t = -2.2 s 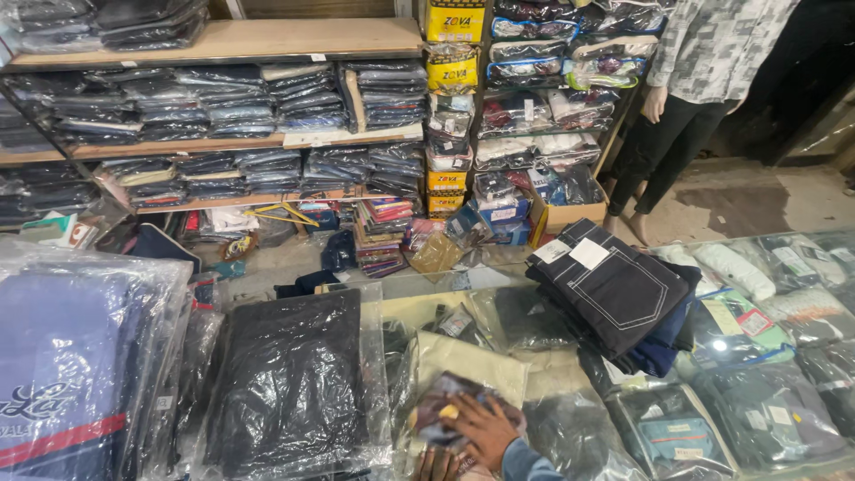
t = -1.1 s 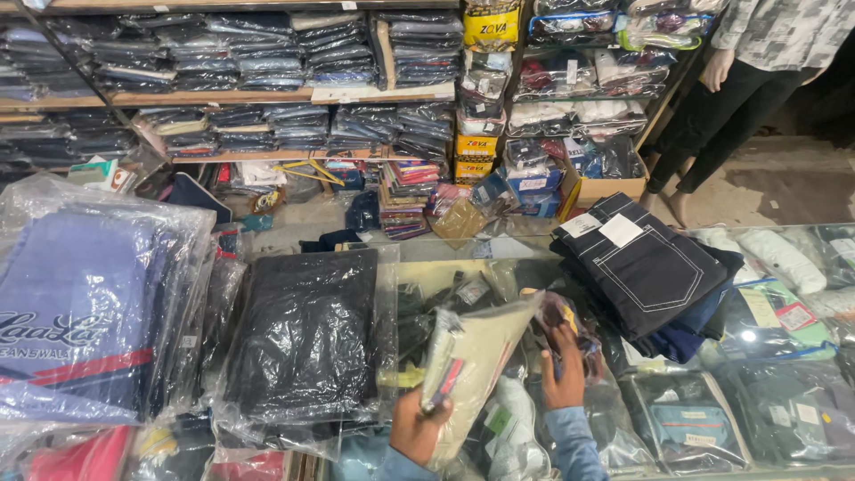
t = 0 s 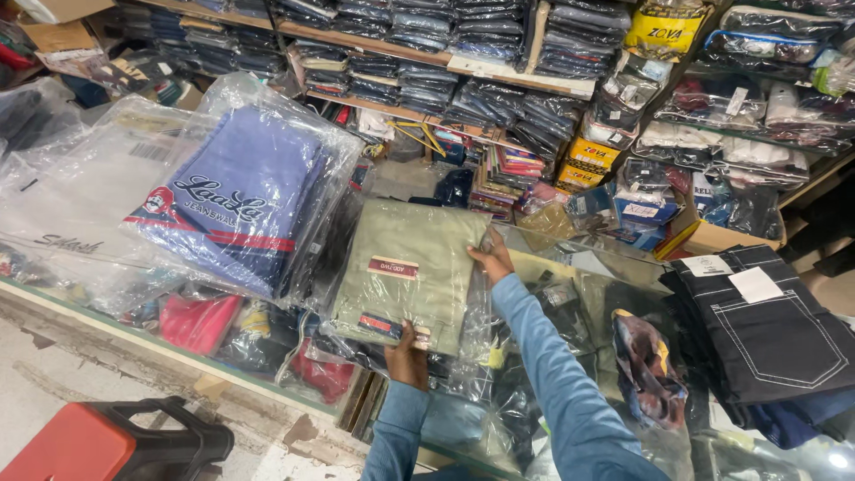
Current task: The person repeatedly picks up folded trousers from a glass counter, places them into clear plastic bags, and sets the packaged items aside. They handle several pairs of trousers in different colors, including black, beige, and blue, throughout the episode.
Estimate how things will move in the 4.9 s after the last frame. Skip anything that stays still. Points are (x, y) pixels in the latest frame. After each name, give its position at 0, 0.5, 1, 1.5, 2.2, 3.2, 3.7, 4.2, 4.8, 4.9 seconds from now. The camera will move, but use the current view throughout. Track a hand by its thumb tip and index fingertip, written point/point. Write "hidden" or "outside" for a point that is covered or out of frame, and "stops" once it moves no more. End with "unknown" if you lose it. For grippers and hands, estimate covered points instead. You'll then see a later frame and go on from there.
plain clear plastic bag: (94, 187) (94, 187) (94, 187) (94, 187) (86, 197) outside (298, 180) (512, 287) (619, 260) (607, 282)
left hand: (408, 330)/(405, 325) (363, 367)/(367, 354) (172, 373)/(178, 358) (117, 283)/(109, 254) (61, 243)/(48, 242) outside (254, 270)/(250, 253) (482, 297)/(491, 285) (530, 322)/(533, 322) (531, 350)/(529, 348)
right hand: (468, 252)/(486, 227) (434, 283)/(452, 232) (208, 351)/(180, 312) (130, 294)/(101, 260) (94, 272)/(94, 233) outside/(3, 227) (379, 228)/(377, 222) (589, 326)/(617, 297) (587, 332)/(654, 292) (571, 358)/(622, 308)

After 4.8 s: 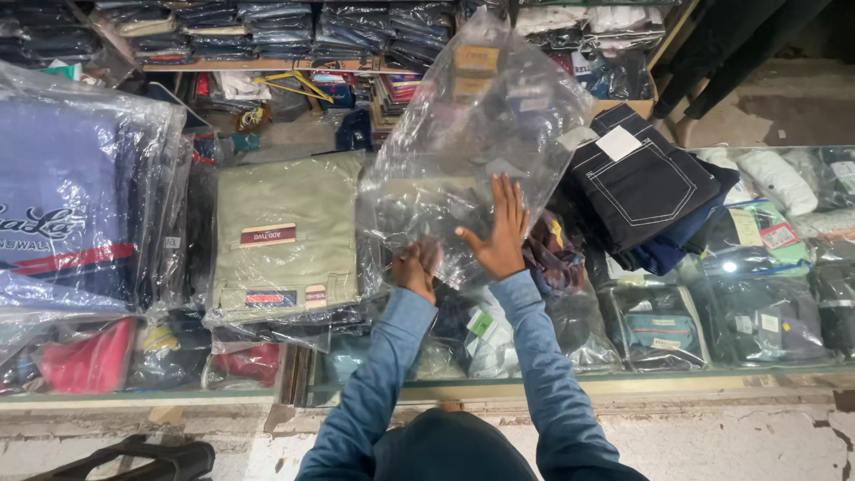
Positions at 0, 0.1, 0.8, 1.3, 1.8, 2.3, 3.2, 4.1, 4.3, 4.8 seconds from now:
plain clear plastic bag: (468, 154) (470, 180) (471, 205) (471, 205) (471, 205) (471, 205) (471, 205) (443, 225) (434, 222) (445, 220)
black jeans with white stitching: (633, 176) (633, 176) (621, 171) (613, 180) (611, 172) (618, 160) (453, 283) (510, 291) (506, 315) (484, 338)
left hand: (413, 241)/(417, 240) (427, 266)/(426, 265) (465, 309)/(466, 330) (531, 279)/(534, 293) (522, 255)/(526, 268) (499, 210)/(505, 213) (439, 272)/(419, 256) (426, 288)/(432, 262) (401, 295)/(417, 265) (424, 278)/(421, 266)
right hand: (451, 232)/(497, 175) (451, 261)/(482, 200) (608, 215)/(645, 208) (626, 223)/(631, 229) (615, 209)/(643, 224) (637, 166)/(671, 142) (490, 293)/(506, 244) (522, 283)/(524, 275) (522, 312)/(519, 289) (495, 356)/(478, 331)

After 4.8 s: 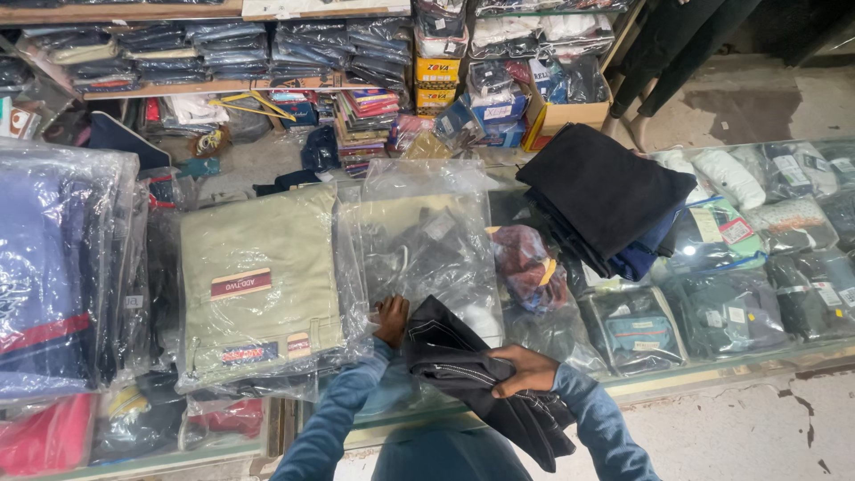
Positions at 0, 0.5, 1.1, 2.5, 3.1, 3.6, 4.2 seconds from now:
plain clear plastic bag: (427, 254) (443, 268) (468, 267) (445, 277) (443, 282) (442, 276) (446, 286)
black jeans with white stitching: (481, 374) (487, 387) (498, 329) (441, 248) (437, 247) stops
left hand: (413, 316)/(408, 304) (417, 305)/(422, 294) (529, 332)/(525, 326) (407, 374)/(388, 348) stops
right hand: (498, 400)/(476, 372) (512, 417)/(494, 375) (505, 359)/(507, 333) (418, 309)/(418, 276) (470, 341)/(457, 304) (468, 307)/(470, 281) (441, 313)/(433, 282)

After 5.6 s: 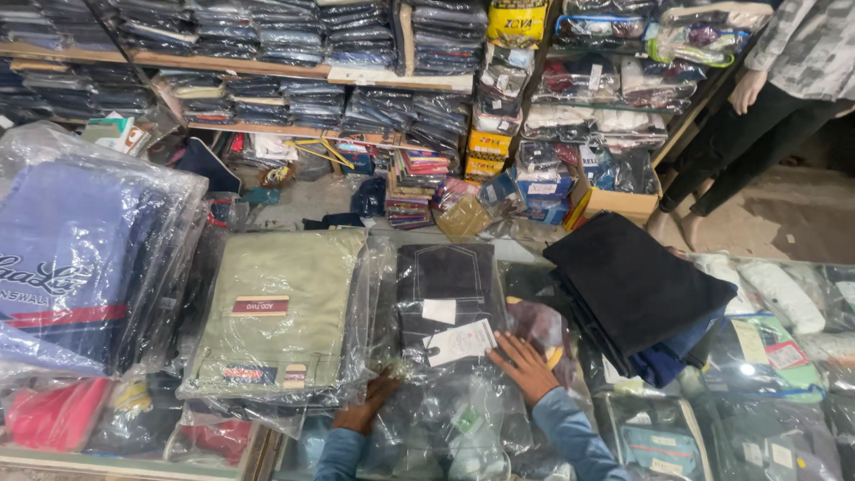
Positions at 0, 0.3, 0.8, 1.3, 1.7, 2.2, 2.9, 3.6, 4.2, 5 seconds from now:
patterned wiping cloth: (538, 331) (538, 331) (538, 331) (538, 331) (538, 331) (531, 352) (422, 354) (419, 335) (419, 345) (479, 324)
plain clear plastic bag: (448, 341) (443, 329) (436, 343) (427, 315) (442, 310) (440, 336) (442, 324) (438, 321) (438, 326) (435, 344)
black jeans with white stitching: (446, 305) (440, 316) (432, 334) (427, 312) (438, 310) (436, 336) (437, 324) (431, 320) (431, 325) (433, 344)
left hand: (370, 409)/(397, 380) (373, 398)/(369, 377) (366, 380)/(361, 386) (439, 345)/(433, 328) (514, 343)/(502, 322) (494, 399)/(484, 366) (382, 389)/(365, 376) (393, 383)/(375, 382) (383, 382)/(370, 383) (383, 390)/(393, 376)
right hand: (522, 372)/(490, 347) (490, 377)/(488, 364) (474, 385)/(474, 353) (454, 380)/(472, 354) (451, 384)/(450, 370) (520, 360)/(536, 343) (404, 382)/(393, 359) (406, 374)/(395, 350) (417, 372)/(405, 350) (487, 323)/(486, 305)

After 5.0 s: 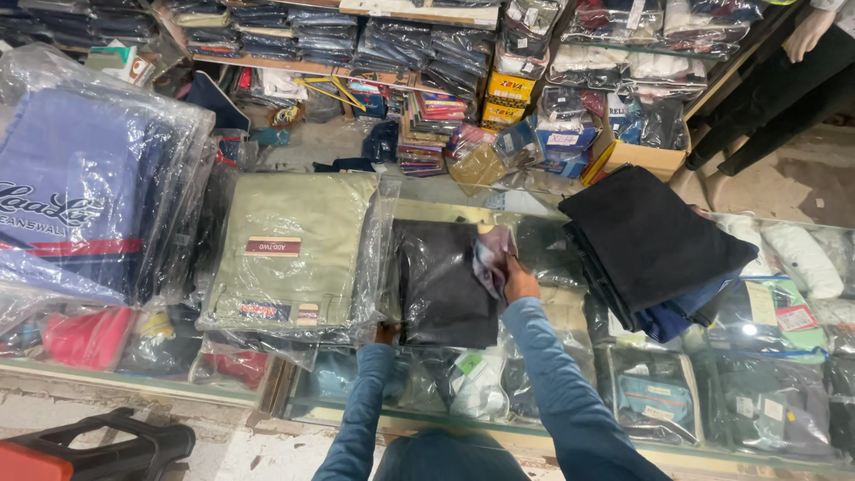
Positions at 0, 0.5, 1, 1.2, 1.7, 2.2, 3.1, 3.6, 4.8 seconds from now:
patterned wiping cloth: (493, 259) (433, 313) (448, 289) (504, 242) (469, 294) (527, 273) (514, 244) (516, 243) (550, 256)
plain clear plastic bag: (448, 283) (450, 273) (450, 273) (448, 280) (450, 274) (448, 235) (444, 282) (444, 281) (450, 230)
black jeans with white stitching: (445, 283) (444, 273) (445, 273) (444, 280) (445, 274) (449, 235) (447, 278) (448, 278) (463, 239)
left hand: (396, 324)/(405, 312) (396, 337)/(393, 329) (399, 324)/(385, 319) (400, 321)/(387, 315) (415, 331)/(399, 328) (435, 262)/(425, 268) (471, 364)/(498, 352) (458, 368)/(467, 361) (368, 257)/(384, 262)
right hand: (500, 265)/(500, 247) (461, 312)/(446, 303) (435, 316)/(428, 291) (489, 255)/(492, 234) (468, 322)/(461, 296) (552, 276)/(544, 267) (495, 248)/(501, 229) (496, 252)/(498, 232) (491, 302)/(472, 284)

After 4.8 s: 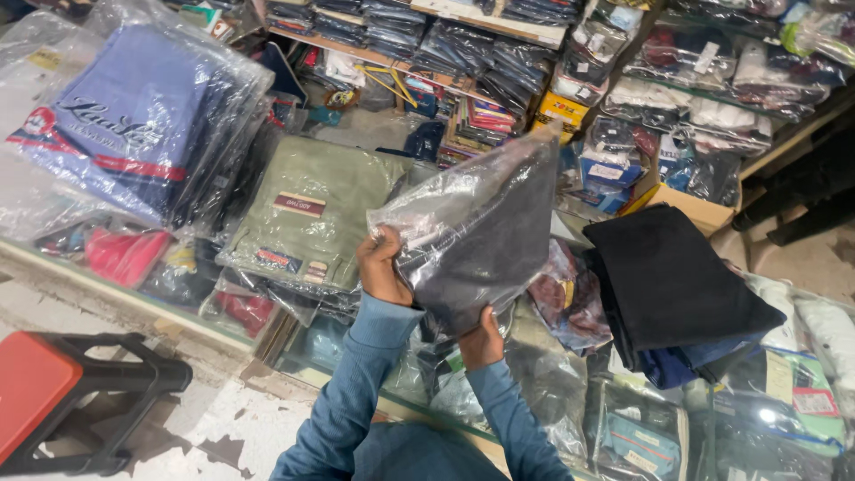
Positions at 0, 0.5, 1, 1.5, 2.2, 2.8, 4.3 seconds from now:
plain clear plastic bag: (470, 230) (342, 197) (352, 200) stops
black jeans with white stitching: (481, 240) (352, 202) stops
clear Splash printed plastic bag: (33, 100) (33, 100) (33, 100) (33, 100) (33, 100) outside (251, 183)
left hand: (386, 227)/(398, 235) (222, 228)/(230, 234) (195, 230)/(199, 237) (13, 221)/(12, 219) outside outside (191, 298)/(188, 261)
right hand: (491, 303)/(478, 284) (383, 238)/(384, 234) (331, 219)/(376, 188) (49, 215)/(52, 199) (8, 190)/outside outside (238, 294)/(270, 270)

